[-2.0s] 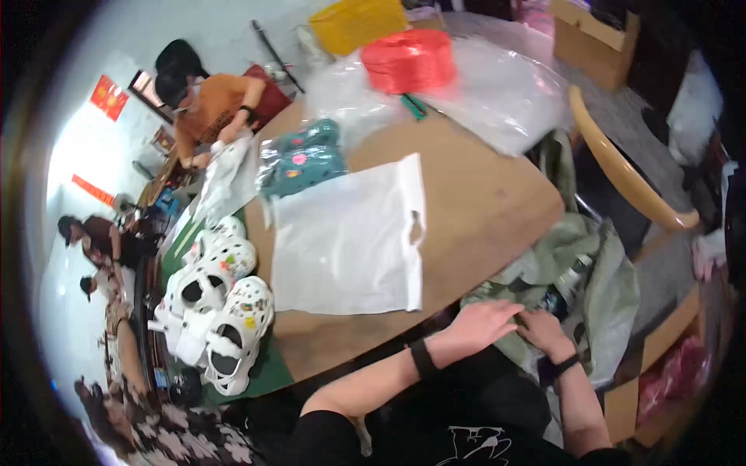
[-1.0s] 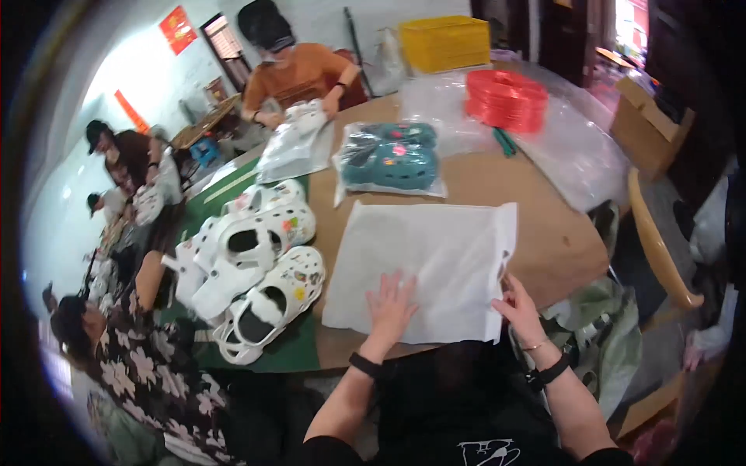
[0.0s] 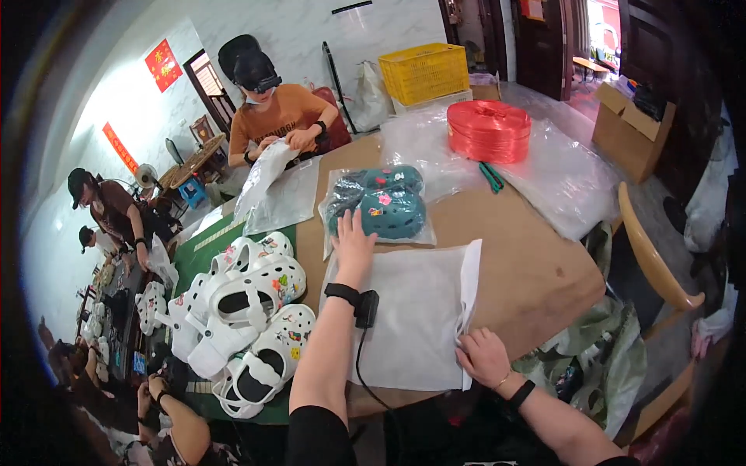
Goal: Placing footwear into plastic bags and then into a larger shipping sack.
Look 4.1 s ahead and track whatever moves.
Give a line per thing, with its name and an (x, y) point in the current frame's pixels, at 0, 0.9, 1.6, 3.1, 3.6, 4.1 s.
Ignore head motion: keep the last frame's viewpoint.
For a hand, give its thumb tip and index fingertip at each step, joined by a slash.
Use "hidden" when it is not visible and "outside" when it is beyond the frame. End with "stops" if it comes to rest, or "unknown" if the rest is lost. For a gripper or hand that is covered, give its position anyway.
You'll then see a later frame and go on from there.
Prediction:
white and clear plastic bag with handle: (408, 315) (406, 306) (398, 306) (384, 317) stops
pair of white clogs with charms: (259, 332) (265, 325) (270, 287) (421, 320) (424, 317) (442, 311)
left hand: (374, 237)/(358, 209) (253, 359)/(252, 344) (242, 290)/(242, 284) (387, 349)/(378, 321) (386, 358)/(366, 338) (401, 374)/(388, 354)
right hand: (458, 352)/(462, 342) (474, 334)/(475, 317) (462, 341)/(462, 327) (452, 358)/(455, 327) (427, 349)/(447, 338) (448, 323)/(460, 315)

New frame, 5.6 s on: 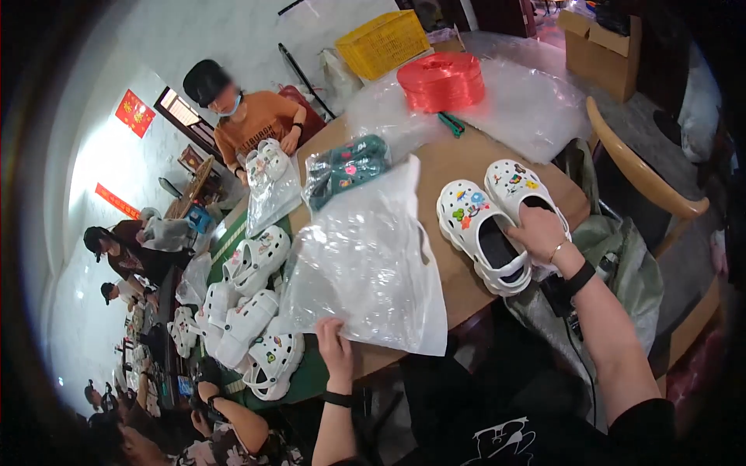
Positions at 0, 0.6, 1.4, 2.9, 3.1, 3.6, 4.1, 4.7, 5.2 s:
white and clear plastic bag with handle: (367, 268) (359, 277) (357, 284) (339, 297) (337, 294) (334, 305) (334, 303) (330, 304) (330, 288)
pair of white clogs with charms: (504, 224) (505, 224) (444, 264) (470, 283) (470, 282) (460, 283) (459, 279) (439, 293) (435, 298)
left hand: (340, 335)/(340, 323) (425, 294)/(410, 276) (436, 313)/(424, 301) (401, 310)/(398, 307) (403, 314)/(402, 310) (406, 319)/(404, 317) (398, 257)/(381, 252) (366, 246)/(367, 244) (389, 241)/(389, 241)
right hand: (509, 229)/(525, 223) (514, 234)/(530, 218) (462, 272)/(473, 266) (496, 303)/(505, 290) (492, 295)/(505, 285) (482, 298)/(490, 288) (477, 301)/(482, 292) (463, 310)/(464, 306) (444, 314)/(447, 309)

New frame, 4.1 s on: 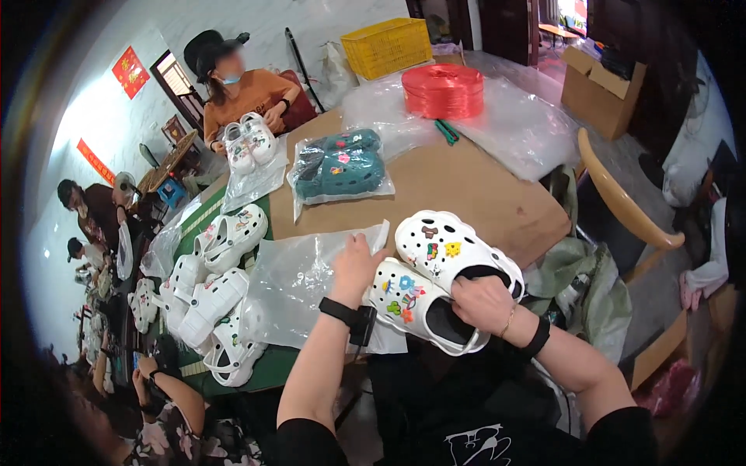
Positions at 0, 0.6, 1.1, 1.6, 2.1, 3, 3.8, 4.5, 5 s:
white and clear plastic bag with handle: (312, 289) (306, 286) (309, 266) (330, 248) (338, 217) (430, 170) (443, 186) (375, 226) (368, 254)
pair of white clogs with charms: (441, 280) (420, 291) (414, 296) (416, 289) (415, 272) (470, 278) (488, 261) (417, 280) (405, 280)
left hand: (378, 252)/(362, 245) (351, 235)/(351, 234) (376, 233)/(376, 233) (396, 268)/(401, 253) (360, 298)/(340, 280) (414, 298)/(403, 282) (407, 314)/(407, 312) (391, 325)/(385, 329) (380, 354)/(372, 351)
right hand: (456, 303)/(462, 295) (442, 310)/(444, 306) (423, 312)/(426, 308) (424, 308)/(432, 301) (438, 291)/(454, 284) (489, 287)/(468, 285) (526, 302)/(505, 298) (446, 289)/(452, 295) (403, 294)/(413, 291)

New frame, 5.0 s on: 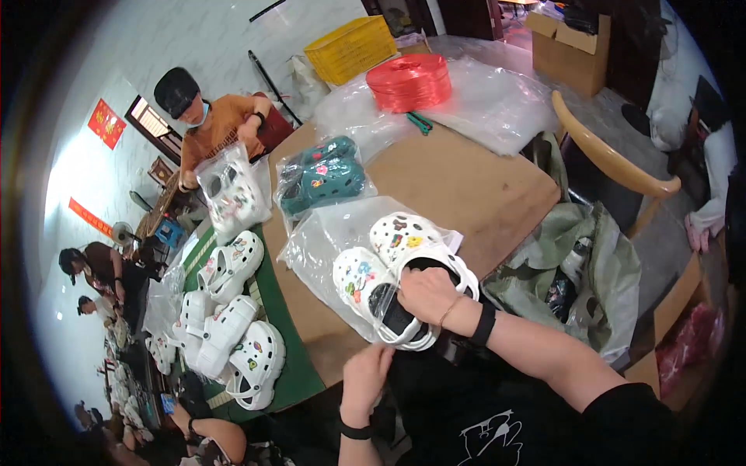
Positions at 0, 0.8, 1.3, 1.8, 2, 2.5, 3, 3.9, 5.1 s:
white and clear plastic bag with handle: (361, 259) (371, 258) (367, 263) (370, 272) (367, 270) (370, 271) (362, 273) (370, 284) (466, 209)
pair of white clogs with charms: (402, 277) (406, 274) (401, 275) (376, 271) (376, 282) (375, 280) (358, 263) (351, 274) (460, 191)
clear plastic bag with barcode label: hidden hidden hidden (163, 301) (163, 301) (163, 301) (163, 301) (163, 301) (336, 273)
left hand: (391, 353)/(384, 352) (451, 316)/(436, 288) (449, 312)/(431, 300) (417, 302)/(402, 287) (369, 330)/(356, 319) (368, 346)/(360, 337) (376, 352)/(372, 350) (398, 378)/(395, 363) (370, 294)/(370, 279)
right hand: (403, 291)/(412, 286) (458, 250)/(455, 236) (450, 245)/(453, 240) (466, 272)/(458, 259) (451, 304)/(442, 295) (417, 342)/(383, 335) (392, 315)/(362, 297) (403, 294)/(365, 297) (499, 220)/(484, 209)

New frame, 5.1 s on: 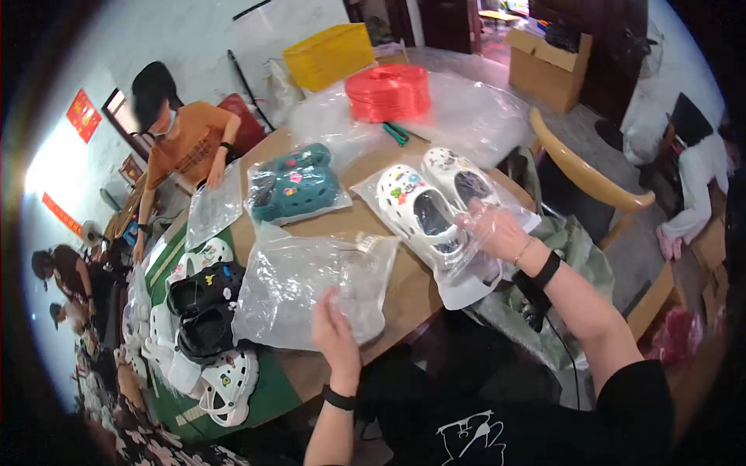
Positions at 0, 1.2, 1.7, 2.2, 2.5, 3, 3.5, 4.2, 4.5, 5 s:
white and clear plastic bag with handle: (443, 221) (521, 235) (567, 309) (564, 331) (559, 281) (531, 287) (543, 270) (533, 288) stops
pair of white clogs with charms: (437, 204) (526, 232) (567, 306) (564, 324) (558, 272) (530, 279) (542, 266) (533, 285) stops
clear plastic bag with barcode label: (315, 285) (356, 296) (365, 298) (365, 298) (365, 298) (365, 298) (365, 298) (365, 287) (357, 294) (364, 280)
pair of black clogs with charms: (206, 309) (206, 309) (206, 309) (206, 309) (206, 309) (206, 309) (206, 309) (206, 309) (206, 309) (229, 311)
green woven shipping sack: (554, 291) (554, 291) (554, 291) (555, 274) (571, 277) (556, 274) (543, 288) stops
left hand: (347, 306)/(347, 291) (388, 315)/(379, 294) (507, 308)/(505, 282) (498, 301)/(500, 300) (523, 310)/(534, 303) (503, 303)/(509, 292) (503, 340)/(508, 318) (345, 321)/(330, 297) (327, 324)/(317, 306) (210, 300)/(211, 298)
right hand: (475, 233)/(461, 222) (556, 249)/(552, 238) (587, 320)/(582, 310) (569, 338)/(578, 330) (549, 296)/(555, 290) (519, 309)/(522, 302) (542, 308)/(547, 314) (405, 269)/(400, 242) (412, 297)/(400, 269) (414, 291)/(406, 264)

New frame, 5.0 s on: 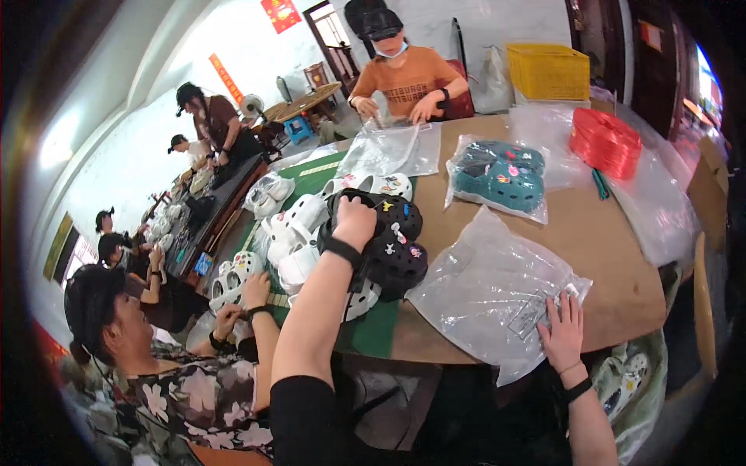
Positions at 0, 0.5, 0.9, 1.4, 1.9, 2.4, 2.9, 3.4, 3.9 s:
clear plastic bag with barcode label: (499, 291) (504, 288) (504, 288) (504, 288) (493, 296) (500, 292) (500, 292) (498, 291) (481, 290)
pair of black clogs with charms: (375, 242) (381, 233) (383, 233) (460, 259) (475, 297) (483, 297) (480, 296) (582, 266) (596, 285)
left hand: (365, 223)/(365, 221) (382, 213)/(380, 214) (370, 216)/(375, 214) (415, 261)/(428, 246) (460, 307)/(458, 280) (398, 300)/(394, 289) (421, 321)/(421, 310) (450, 327)/(443, 307) (421, 323)/(421, 304)
right hand: (541, 328)/(551, 301) (544, 324)/(554, 297) (541, 324)/(553, 297) (533, 316)/(551, 292) (566, 312)/(568, 301) (471, 334)/(465, 310) (471, 307)/(463, 300) (609, 271)/(599, 256) (611, 298)/(602, 288)

